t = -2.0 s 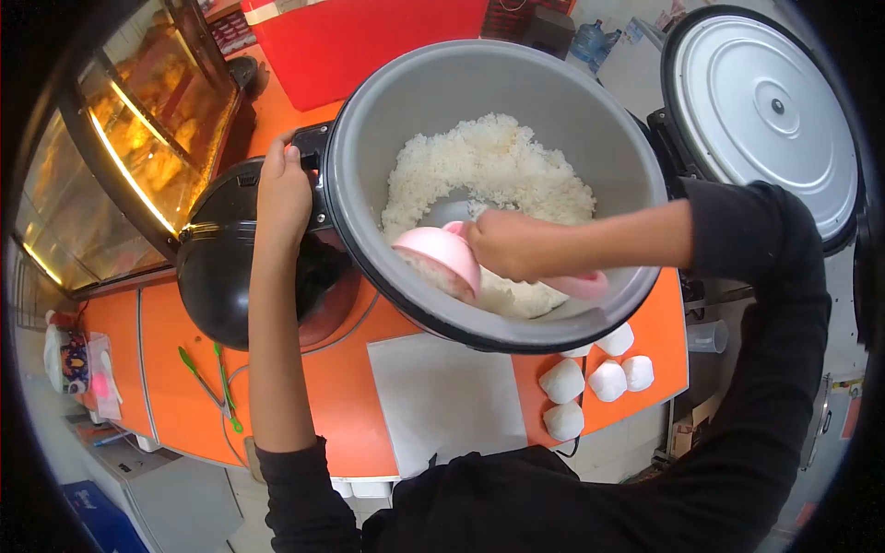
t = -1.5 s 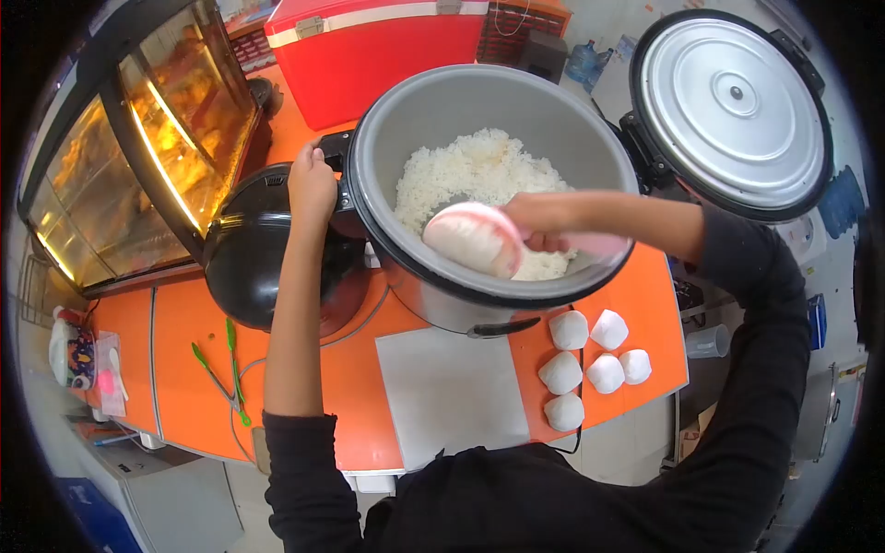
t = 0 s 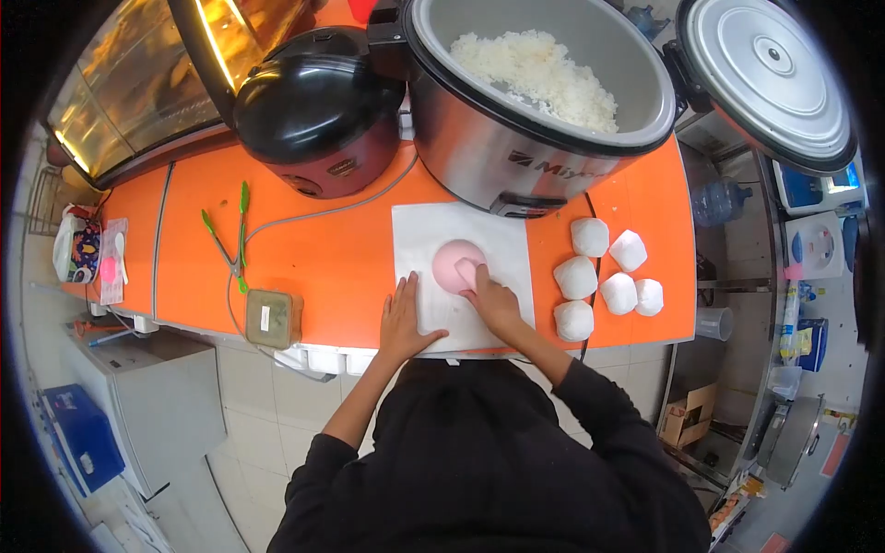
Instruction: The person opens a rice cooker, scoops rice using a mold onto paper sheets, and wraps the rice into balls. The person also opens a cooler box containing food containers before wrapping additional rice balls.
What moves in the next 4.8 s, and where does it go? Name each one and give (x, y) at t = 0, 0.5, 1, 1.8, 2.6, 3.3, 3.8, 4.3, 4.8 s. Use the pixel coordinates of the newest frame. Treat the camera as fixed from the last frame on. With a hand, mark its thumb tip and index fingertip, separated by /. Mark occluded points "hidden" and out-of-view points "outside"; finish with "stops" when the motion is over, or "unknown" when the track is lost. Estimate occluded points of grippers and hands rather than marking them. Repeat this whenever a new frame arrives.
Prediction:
pink rice mold scoop: (459, 267) (578, 95) (536, 90) stops
white wrapping paper sheet: (460, 274) (460, 274) (464, 282) (463, 286) (462, 282) (466, 299) (466, 293) (465, 280) (468, 272)
left hand: (444, 331)/(412, 273) (416, 341)/(419, 327) (421, 327)/(419, 311) (407, 292)/(409, 297) (492, 333)/(471, 287) (458, 326)/(451, 302) (431, 299)/(433, 292) (446, 277)/(469, 260) (460, 299)/(443, 262)
right hand: (465, 291)/(482, 273) (603, 87)/(587, 72) (464, 336)/(466, 321) (519, 297)/(522, 299) (466, 252)/(461, 221) (464, 318)/(464, 291) (494, 311)/(511, 282) (490, 277)/(492, 266) (470, 285)/(494, 257)

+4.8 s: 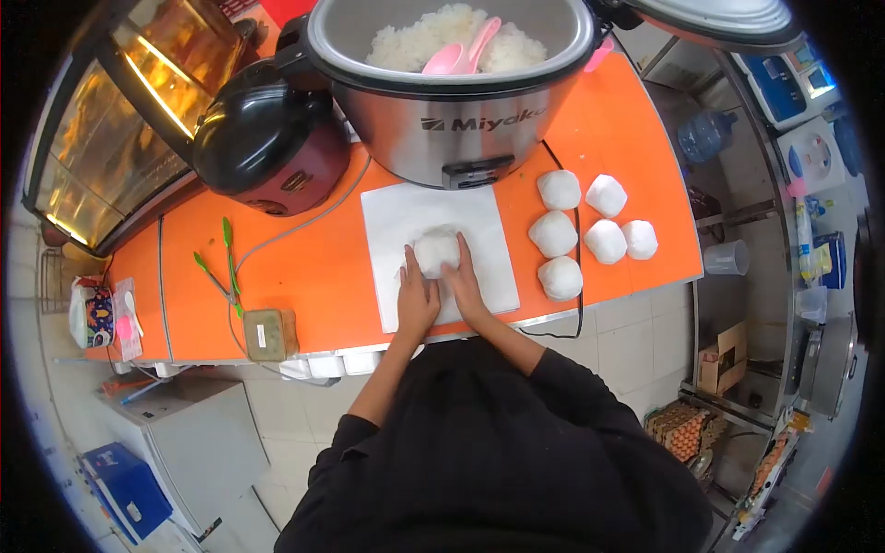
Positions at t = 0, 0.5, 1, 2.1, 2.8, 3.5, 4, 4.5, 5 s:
pink rice mold scoop: (449, 59) (449, 59) (449, 59) (418, 1) (391, 79) (414, 69) (423, 118) (402, 100) (480, 13)
white wrapping paper sheet: (437, 252) (479, 255) (598, 272) stops
left hand: (434, 280)/(410, 248) (478, 253)/(461, 230) (447, 256)/(407, 220) (285, 10)/(267, 7) (287, 19)/(294, 21) (287, 19)/(296, 20) (288, 20)/(298, 21) (288, 19)/(294, 24) (306, 147)/(297, 129)
right hand: (440, 264)/(456, 231) (488, 262)/(499, 234) (604, 269)/(619, 270) (454, 2)/outside (399, 51)/(404, 59) (414, 40)/(430, 46) (434, 88)/(448, 92) (416, 61)/(437, 86) outside/(524, 7)

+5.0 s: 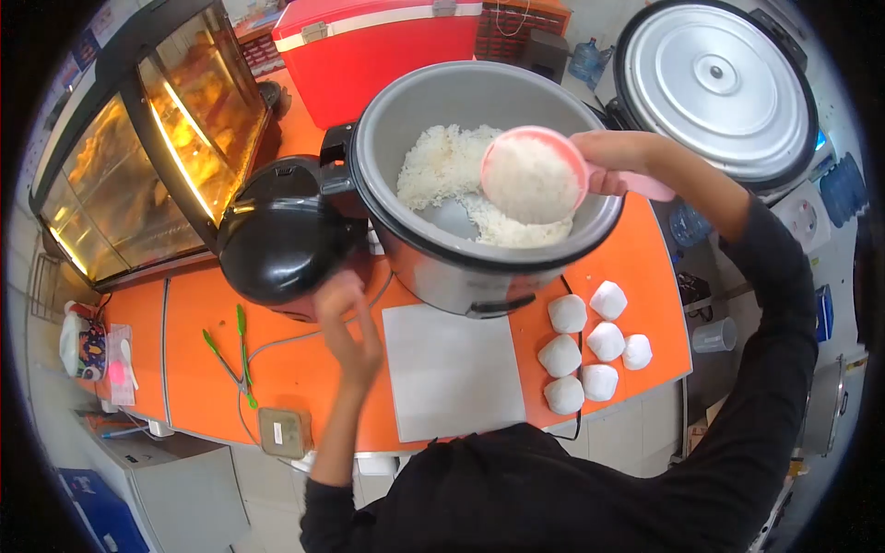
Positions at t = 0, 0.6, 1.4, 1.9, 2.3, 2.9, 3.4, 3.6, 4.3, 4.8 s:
pink rice mold scoop: (534, 176) (465, 352) (525, 193) (470, 192) stops
white wrapping paper sheet: (454, 371) (454, 371) (454, 371) (454, 371) (454, 375) (456, 379) (456, 402) (457, 399) (458, 387) (464, 403)
molded rice portion: (531, 180) (485, 295) (450, 375) (450, 375) (450, 375) (450, 375) (455, 402) (455, 401) hidden hidden
left hand: (360, 299)/(354, 283) (451, 416)/(406, 382) (418, 435)/(422, 424) (419, 422)/(421, 418) (422, 424)/(421, 419) (445, 429)/(421, 405) (412, 445)/(425, 436) (404, 430)/(408, 430) (488, 436)/(458, 402) (485, 435)/(459, 407)
right hand: (564, 167)/(580, 183) (483, 349)/(488, 342) (537, 193)/(540, 173) (444, 436)/(446, 422) (444, 434)/(447, 427) (456, 428)/(457, 418) (492, 448)/(488, 441) (518, 419)/(517, 417) (455, 361)/(445, 333) (470, 414)/(455, 397)

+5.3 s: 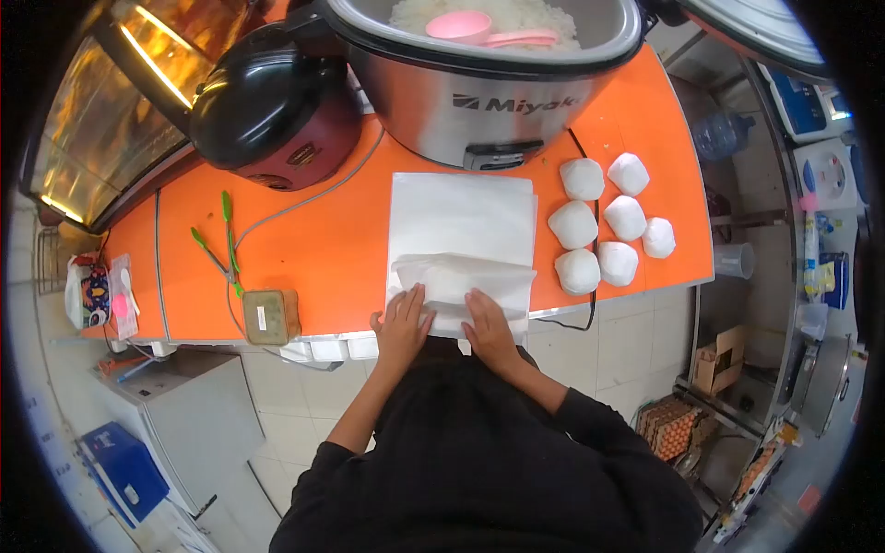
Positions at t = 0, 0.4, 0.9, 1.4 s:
white wrapping paper sheet: (459, 288) (455, 264) (462, 258) (460, 241)
left hand: (430, 312)/(421, 283) (428, 269)/(423, 251) (434, 260)/(437, 231) (453, 272)/(434, 233)
right hand: (468, 318)/(469, 289) (488, 274)/(504, 251) (492, 259)/(489, 244) (461, 253)/(483, 222)

